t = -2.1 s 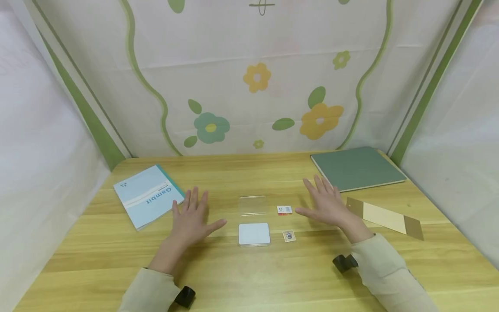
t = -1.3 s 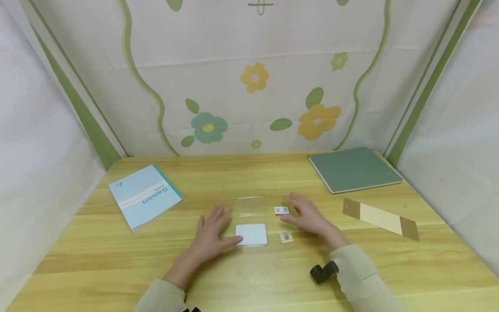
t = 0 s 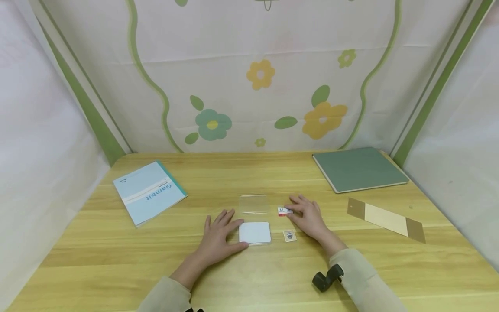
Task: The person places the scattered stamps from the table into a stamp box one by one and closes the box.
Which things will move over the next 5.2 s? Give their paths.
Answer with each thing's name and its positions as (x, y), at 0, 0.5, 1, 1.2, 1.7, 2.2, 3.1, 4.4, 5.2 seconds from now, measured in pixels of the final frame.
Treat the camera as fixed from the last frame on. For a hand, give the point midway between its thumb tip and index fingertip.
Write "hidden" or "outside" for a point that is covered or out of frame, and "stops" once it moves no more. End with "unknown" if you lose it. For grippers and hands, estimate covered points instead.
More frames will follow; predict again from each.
white and red stamp: (285, 211) (286, 211) (286, 210) (285, 210) (272, 210) (251, 227) (248, 234) stops
right hand: (286, 212) (286, 213) (287, 210) (286, 209) (274, 209) (251, 225) (249, 231) (289, 234) (291, 236)

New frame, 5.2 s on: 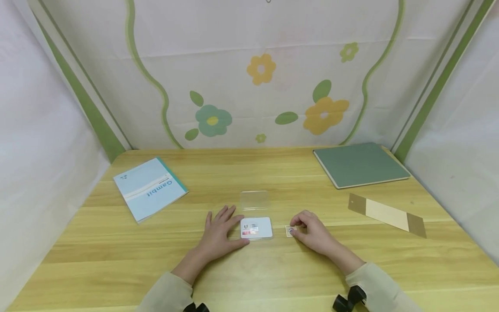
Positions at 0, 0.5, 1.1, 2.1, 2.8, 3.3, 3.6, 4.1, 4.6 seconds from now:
small beige stamp: (291, 231) (291, 230) (277, 226) (265, 227) stops
right hand: (292, 232) (290, 230) (274, 223) (262, 226) (270, 212) (269, 196) (267, 199) stops

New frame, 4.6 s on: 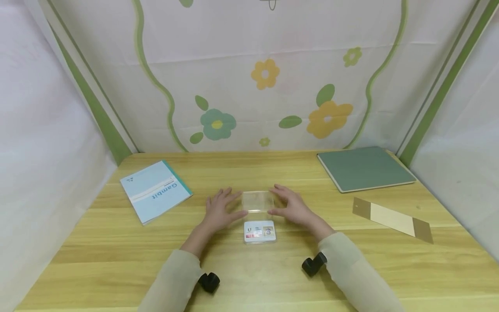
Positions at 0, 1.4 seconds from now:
clear plastic box lid: (257, 202) (259, 231)
left hand: (244, 204) (246, 234)
right hand: (269, 201) (270, 232)

